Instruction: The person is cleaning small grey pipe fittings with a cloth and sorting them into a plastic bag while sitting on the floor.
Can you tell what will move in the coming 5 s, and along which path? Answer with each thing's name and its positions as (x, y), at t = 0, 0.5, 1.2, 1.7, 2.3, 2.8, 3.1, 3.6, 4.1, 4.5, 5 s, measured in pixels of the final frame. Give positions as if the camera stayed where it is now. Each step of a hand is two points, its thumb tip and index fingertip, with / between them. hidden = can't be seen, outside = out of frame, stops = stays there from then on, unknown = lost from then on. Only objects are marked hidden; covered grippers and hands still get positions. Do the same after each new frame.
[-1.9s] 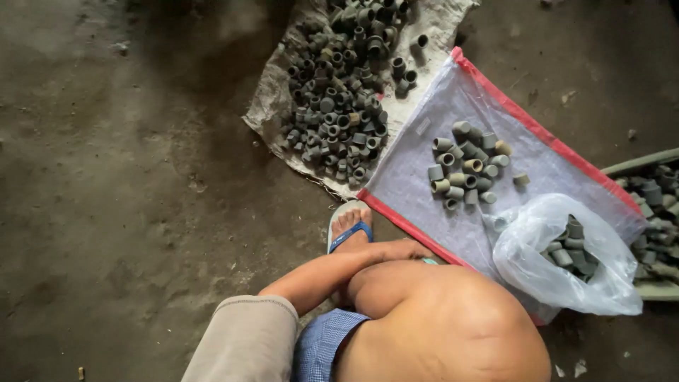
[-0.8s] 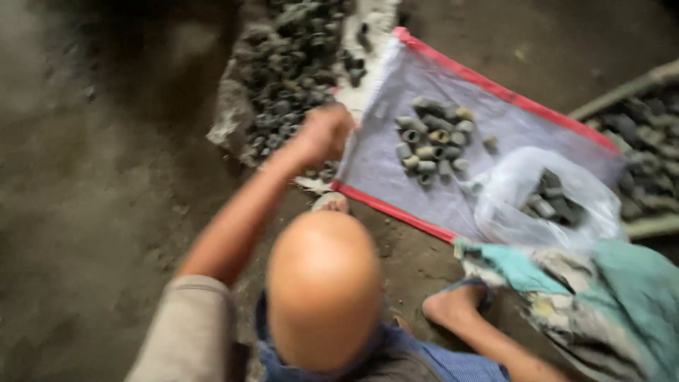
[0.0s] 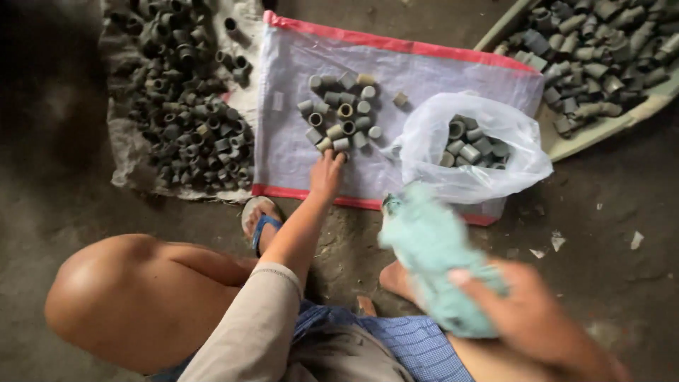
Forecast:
teal cleaning cloth: (437, 260) (434, 259) (419, 257) (410, 252) (411, 205) (396, 225) (386, 241) (434, 208) (398, 249) (399, 233) (411, 233)
dark grey pipe fitting: (341, 157) (293, 148) hidden hidden hidden hidden hidden hidden hidden hidden hidden
yellowish pipe cap: (325, 144) (325, 144) (324, 139) (324, 157) (399, 221) (387, 217) (380, 214) (368, 210) (379, 217) (387, 223) (382, 220)
left hand: (340, 163)/(343, 156) (301, 151)/(295, 148) (330, 159)/(327, 134) (323, 165)/(317, 148) (415, 223)/(416, 209) (383, 209)/(390, 221) (374, 211)/(389, 230) (363, 192)/(375, 212) (384, 221)/(388, 237) (385, 210)/(393, 230) (375, 202)/(387, 222)
right hand: (462, 277)/(451, 278) (450, 281)/(466, 290) (431, 271)/(435, 278) (417, 255)/(414, 253) (406, 244)/(407, 213) (387, 248)/(399, 231) (390, 250)/(392, 235) (439, 230)/(442, 225) (389, 265)/(409, 281) (388, 248)/(416, 259) (416, 224)/(423, 243)

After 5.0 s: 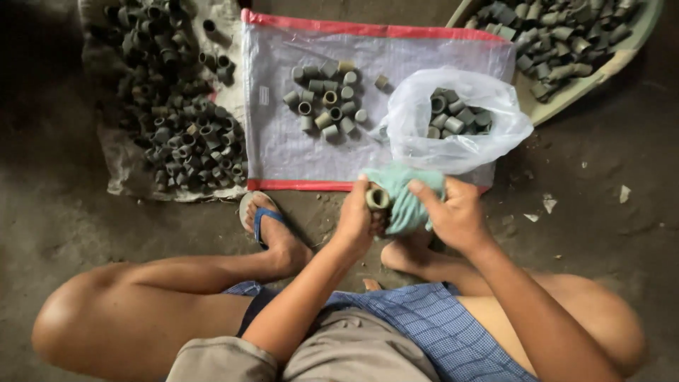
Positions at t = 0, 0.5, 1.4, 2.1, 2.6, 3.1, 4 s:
teal cleaning cloth: (406, 198) (402, 209) (357, 176) (375, 199) (372, 193) (360, 187) (365, 169)
yellowish pipe cap: (378, 197) hidden hidden (387, 167) (480, 130) stops
left hand: (369, 177)/(383, 195) (383, 143)/(385, 161) (348, 110)/(350, 133) (367, 177)/(354, 141) (320, 151)/(317, 140) (334, 147)/(329, 142) (355, 149)/(361, 143)
right hand: (410, 189)/(419, 207) (403, 186)/(413, 184) (347, 163)/(357, 167) (408, 163)/(390, 165) (393, 168)/(385, 175) (368, 166)/(365, 171) (347, 168)/(358, 176)

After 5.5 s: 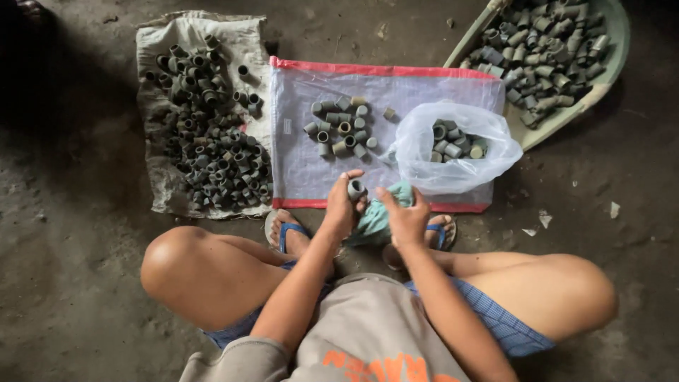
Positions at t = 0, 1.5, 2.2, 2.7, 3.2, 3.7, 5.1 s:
teal cleaning cloth: (380, 214) (366, 204) (379, 211) (389, 227) (442, 213) (449, 207) (419, 203)
grey pipe cap: (356, 189) (435, 106) (435, 106) (435, 106) (435, 106) (435, 106) hidden
grey pipe cap: (324, 150) (324, 163) (378, 184) (388, 169) hidden hidden hidden
left hand: (347, 175)/(364, 172) (332, 161)/(327, 159) (369, 174)/(383, 175) (396, 174)/(386, 159) (437, 122)/(404, 105) (408, 137)/(406, 130) (339, 156)/(335, 152)
right hand: (369, 194)/(383, 193) (384, 181)/(375, 186) (371, 192)/(375, 188) (391, 217)/(396, 225) (422, 246)/(431, 245) (423, 236)/(438, 235) (418, 214)/(432, 220)

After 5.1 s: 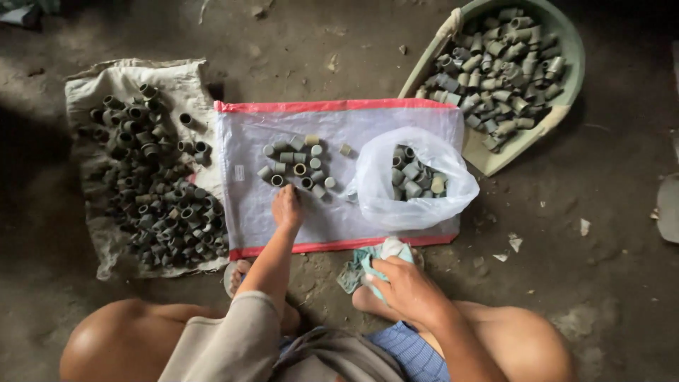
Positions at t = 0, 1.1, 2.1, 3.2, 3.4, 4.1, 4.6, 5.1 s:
teal cleaning cloth: (371, 264) (335, 302) (322, 276) (346, 252) (355, 237) (346, 249) (344, 255) (336, 274)
yellowish grey pipe cap: (290, 191) hidden (322, 247) (389, 218) (406, 176) hidden hidden hidden
grey pipe cap: (318, 191) (318, 191) (318, 191) (318, 191) (317, 190) (317, 206) (327, 251) (329, 251)
left hand: (300, 195)/(296, 191) (315, 244)/(328, 250) (325, 242)/(310, 238) (327, 224)/(325, 212) (324, 213)/(325, 205) (330, 209)/(322, 195) (339, 263)/(333, 242) (328, 259)/(322, 239)
right hand: (370, 277)/(387, 282) (318, 275)/(320, 274) (333, 245)/(325, 246) (399, 216)/(379, 213) (406, 220)/(386, 214) (367, 235)/(360, 226) (349, 228)/(345, 227) (340, 243)/(333, 246)

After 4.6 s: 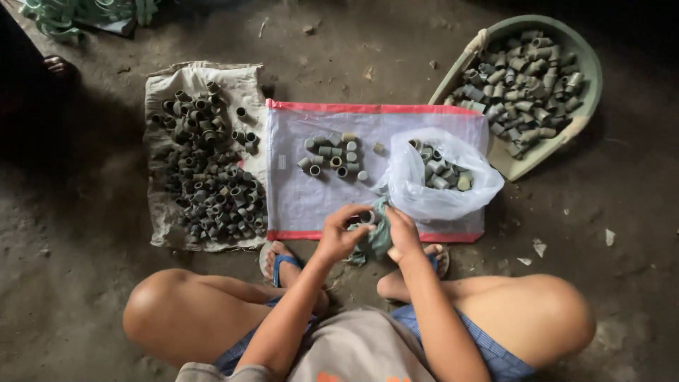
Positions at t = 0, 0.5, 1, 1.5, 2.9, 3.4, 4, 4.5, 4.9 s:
teal cleaning cloth: (376, 231) (372, 240) (377, 245) (366, 244) (363, 230) (376, 220) (368, 242) (357, 246) (365, 253)
grey pipe cap: (365, 218) (368, 218) (376, 224) (361, 240) hidden hidden hidden hidden hidden
grey pipe cap: (315, 170) (315, 170) (315, 170) (315, 170) (313, 178) (367, 211) (368, 210) hidden hidden
left hand: (375, 228)/(371, 208) (367, 219)/(363, 203) (377, 229)/(369, 210) (363, 223)/(359, 225) (321, 182)/(325, 180) (374, 216)/(370, 219) (357, 205)/(358, 211) (347, 204)/(361, 207) (351, 214)/(368, 214)
right hand: (382, 206)/(378, 207) (377, 210)/(370, 215) (383, 210)/(372, 218) (370, 222)/(368, 219) (391, 211)/(371, 213) (384, 202)/(378, 203) (385, 205)/(376, 209) (348, 247)/(354, 234) (355, 232)/(357, 234)

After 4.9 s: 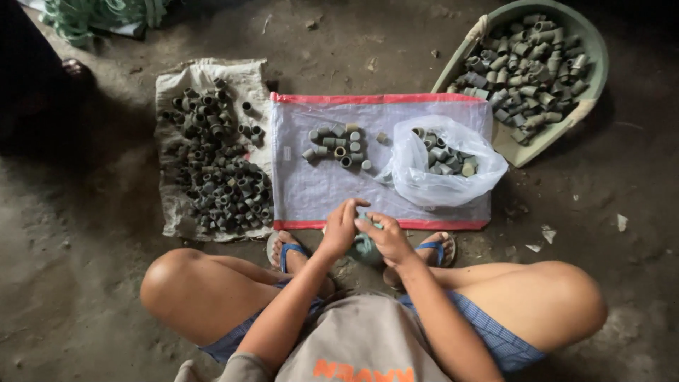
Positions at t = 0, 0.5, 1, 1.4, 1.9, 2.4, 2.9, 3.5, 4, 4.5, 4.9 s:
teal cleaning cloth: (365, 240) (368, 238) (387, 206) (384, 211) (371, 215) (365, 214) (369, 208) (372, 219) (375, 237) (369, 235) (367, 223)
brownish grey pipe cap: (382, 137) (382, 137) (382, 137) (382, 137) (382, 137) (382, 137) (366, 144) (376, 187) (382, 212) hidden hidden
left hand: (352, 203)/(368, 203) (351, 197)/(362, 208) (364, 180)/(360, 182) (410, 154)/(392, 152) (386, 156)/(387, 151) (363, 156)/(364, 150) (373, 153)/(376, 151) (381, 197)/(378, 178) (388, 220)/(389, 202) (373, 196)/(369, 210) (366, 192)/(367, 217)
right hand: (355, 219)/(357, 222) (363, 216)/(366, 214) (434, 184)/(434, 183) (395, 200)/(398, 195) (389, 202)/(388, 198) (380, 202)/(388, 200) (375, 200)/(372, 201) (386, 188)/(377, 192) (392, 192)/(377, 200) (384, 197)/(380, 199) (366, 208)/(374, 209)

